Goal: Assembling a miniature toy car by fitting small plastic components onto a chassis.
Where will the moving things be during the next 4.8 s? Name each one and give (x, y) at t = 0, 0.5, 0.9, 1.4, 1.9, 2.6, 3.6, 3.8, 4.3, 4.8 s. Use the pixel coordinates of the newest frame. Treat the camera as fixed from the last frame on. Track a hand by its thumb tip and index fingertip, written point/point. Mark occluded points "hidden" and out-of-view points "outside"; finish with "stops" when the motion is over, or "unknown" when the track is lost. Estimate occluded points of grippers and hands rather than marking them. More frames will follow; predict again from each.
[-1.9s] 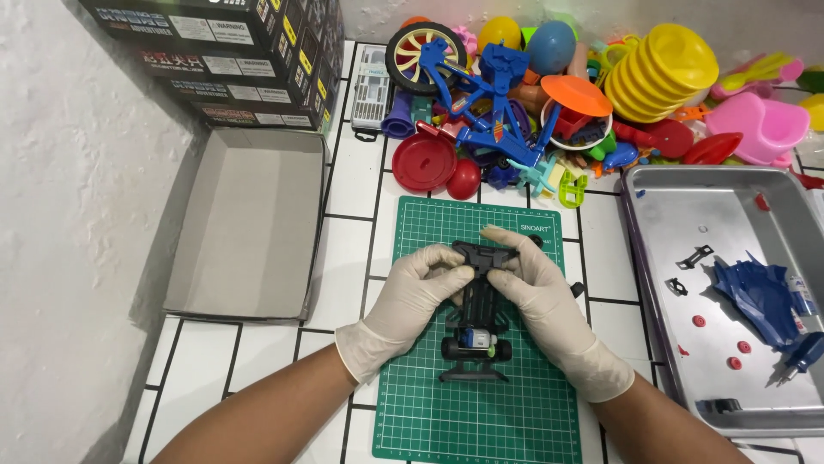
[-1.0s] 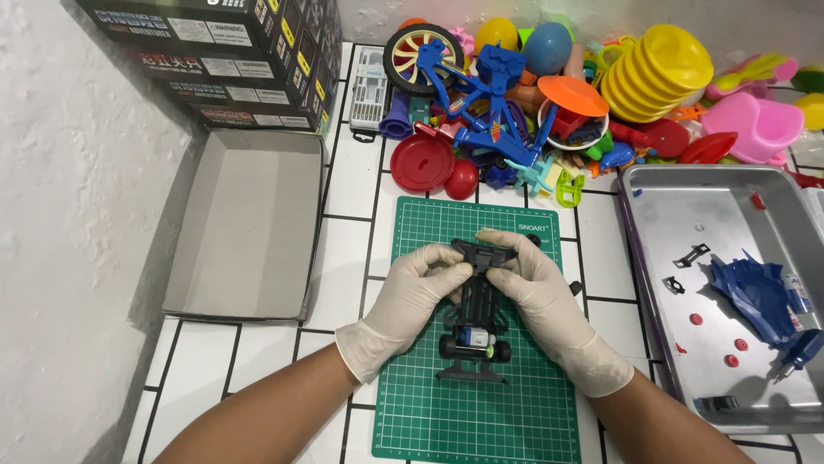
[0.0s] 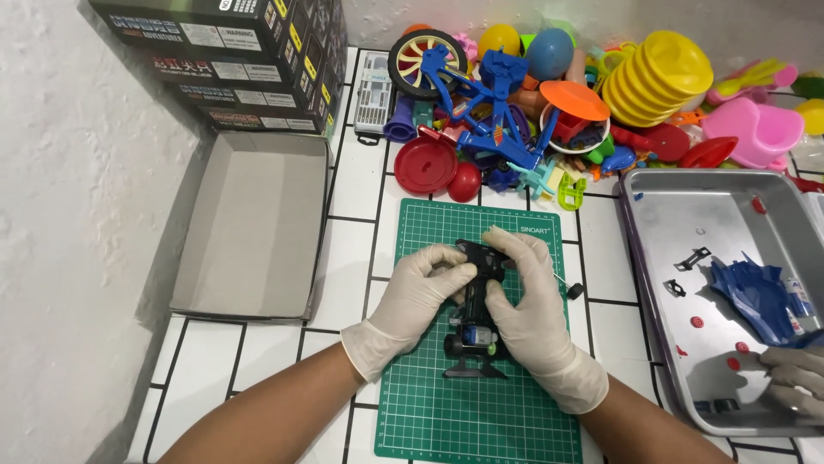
black toy car chassis: (475, 309) (473, 307) (474, 304) (476, 297) (474, 295) (477, 338) stops
left hand: (480, 267)/(473, 265) (473, 263)/(468, 262) (469, 262)/(463, 259) (472, 261)/(463, 252) (468, 263)/(457, 255) (562, 432)/(563, 406) outside outside outside outside
right hand: (494, 285)/(488, 237) (495, 278)/(483, 268) (530, 257)/(565, 204) (516, 260)/(540, 204) (530, 253)/(543, 203) outside/(558, 323) outside/(580, 453) outside/(566, 459) outside/(660, 420) outside/(660, 390)

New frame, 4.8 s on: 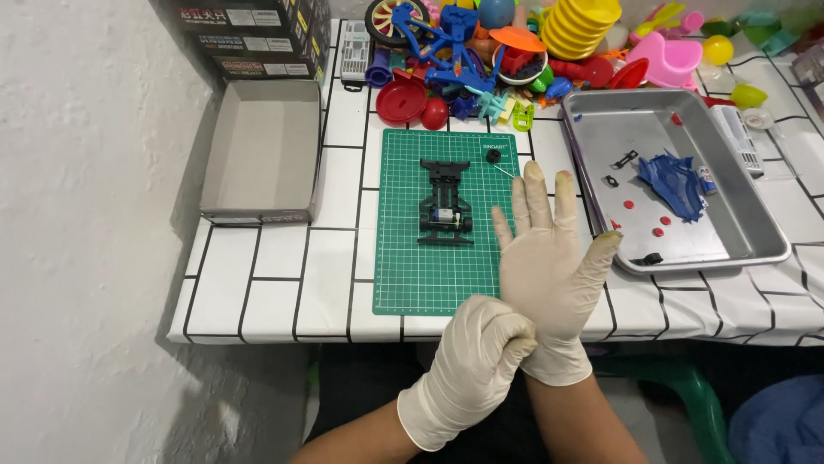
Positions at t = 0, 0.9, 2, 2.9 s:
left hand: (527, 334)/(529, 333) (541, 371)/(546, 369) (613, 448)/(629, 434) (337, 155)/(430, 73)
right hand: (615, 237)/(562, 171) (646, 235)/(570, 155) (569, 328)/(428, 327) (423, 346)/(421, 339)

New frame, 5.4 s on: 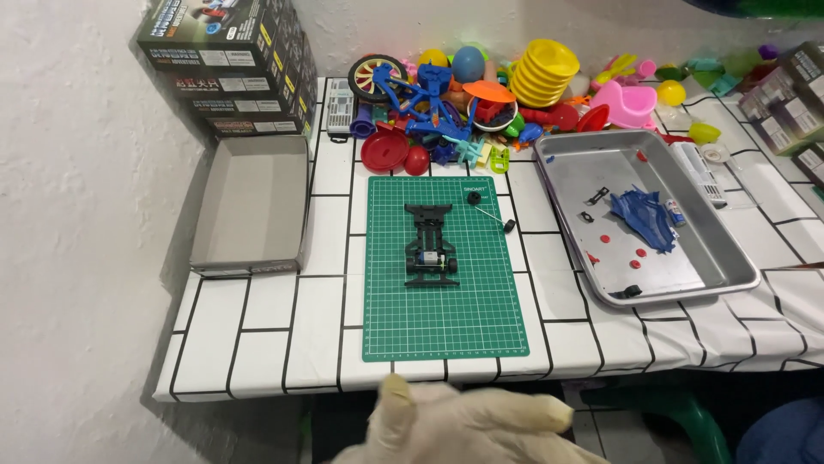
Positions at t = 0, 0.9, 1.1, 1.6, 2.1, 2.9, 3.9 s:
small black wheel: (474, 197) (474, 197) (466, 185) (446, 179) (426, 179) (397, 164) (397, 165)
black wheel with metal axle: (509, 226) hidden hidden hidden hidden (500, 206) (463, 194)
left hand: (404, 373)/(567, 412) (366, 155)/(396, 171) (402, 175)/(414, 175) (450, 208)/(442, 168) (439, 200)/(437, 174) (410, 184)/(408, 162) (418, 185)/(409, 173)
right hand: outside/(420, 458) (468, 200)/(469, 177) (469, 200)/(463, 184) (467, 186)/(458, 187) (465, 189)/(452, 189) (495, 211)/(490, 186) (452, 198)/(464, 177)

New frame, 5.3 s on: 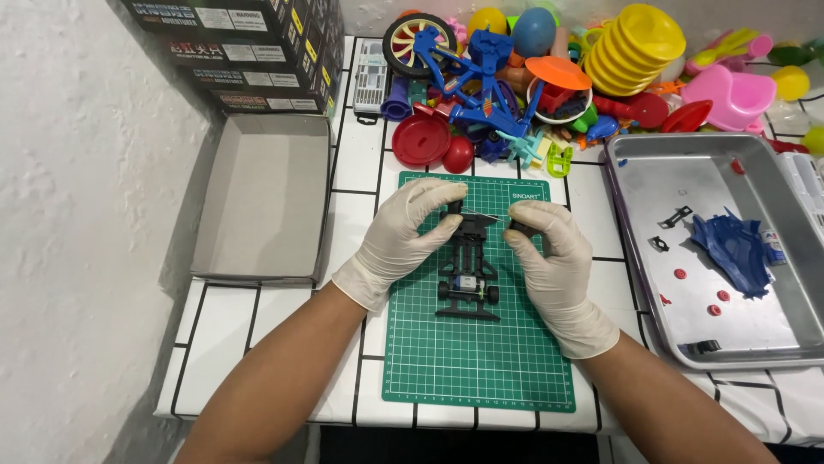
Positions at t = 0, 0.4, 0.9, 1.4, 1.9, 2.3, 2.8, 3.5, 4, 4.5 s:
small black wheel: (455, 206) (456, 212) (479, 227) (479, 231) (470, 220) (441, 201) (433, 192) (431, 193) (432, 188) (501, 191)
black wheel with metal axle: (519, 228) (512, 228) (518, 244) (523, 247) (524, 238) (547, 220) (550, 209) (532, 210) (518, 216) (518, 216)
left hand: (464, 213)/(469, 188) (465, 218)/(475, 186) (476, 238)/(489, 202) (478, 241)/(491, 206) (476, 231)/(489, 192) (453, 210)/(459, 187) (428, 198)/(446, 183) (431, 201)/(445, 187) (432, 197)/(446, 178) (498, 200)/(514, 188)
right hand: (506, 230)/(516, 207) (512, 229)/(502, 210) (498, 235)/(496, 227) (493, 237)/(490, 231) (492, 229)/(489, 221) (523, 208)/(522, 201) (529, 204)/(531, 191) (513, 216)/(518, 190) (548, 226)/(551, 183) (557, 221)/(544, 194)

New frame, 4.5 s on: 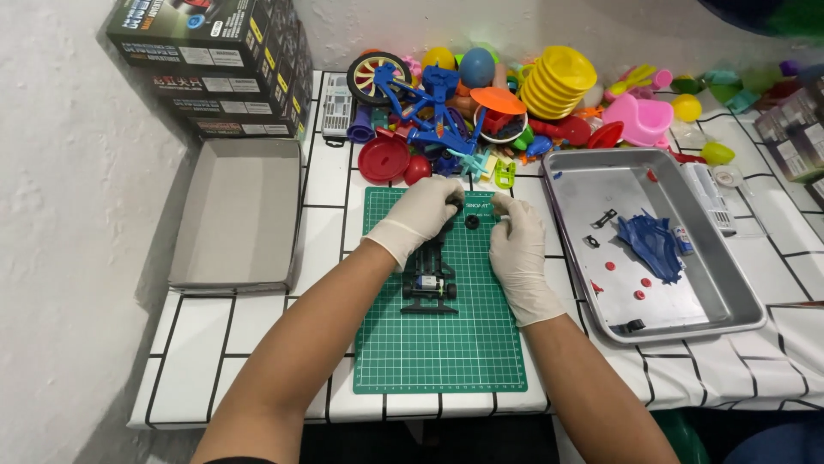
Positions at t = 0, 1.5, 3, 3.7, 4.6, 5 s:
left hand: (452, 209)/(466, 198) (396, 235)/(376, 188) (395, 228)/(371, 177) (394, 219)/(372, 174) stops
right hand: (504, 225)/(491, 202) (497, 234)/(491, 187) (498, 206)/(531, 169) stops

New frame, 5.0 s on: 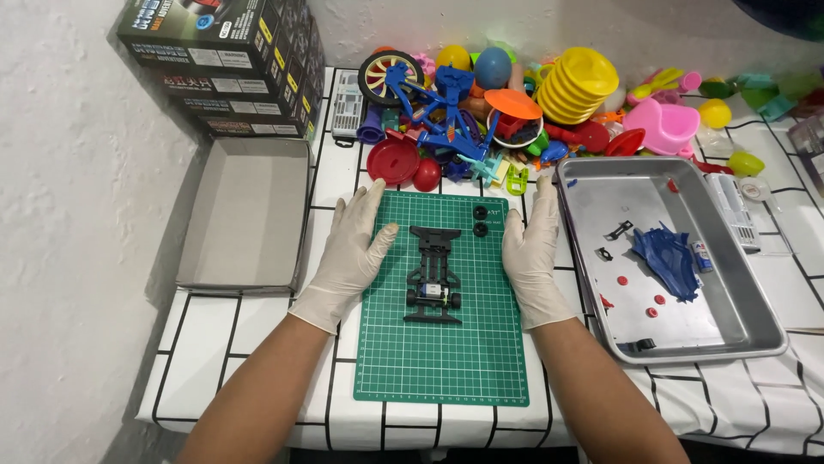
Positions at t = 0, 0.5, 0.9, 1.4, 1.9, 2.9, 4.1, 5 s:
left hand: (398, 227)/(385, 182) (394, 228)/(384, 185) (396, 230)/(384, 185) (413, 215)/(403, 177) (413, 219)/(405, 179) (412, 217)/(403, 179) (380, 226)/(400, 187) (384, 219)/(376, 239)
right hand: (512, 214)/(542, 177) (511, 216)/(543, 177) (515, 223)/(545, 179) (516, 228)/(510, 192) (505, 238)/(485, 201) (480, 236)/(487, 202) (665, 261)/(649, 266) (689, 307)/(672, 326)

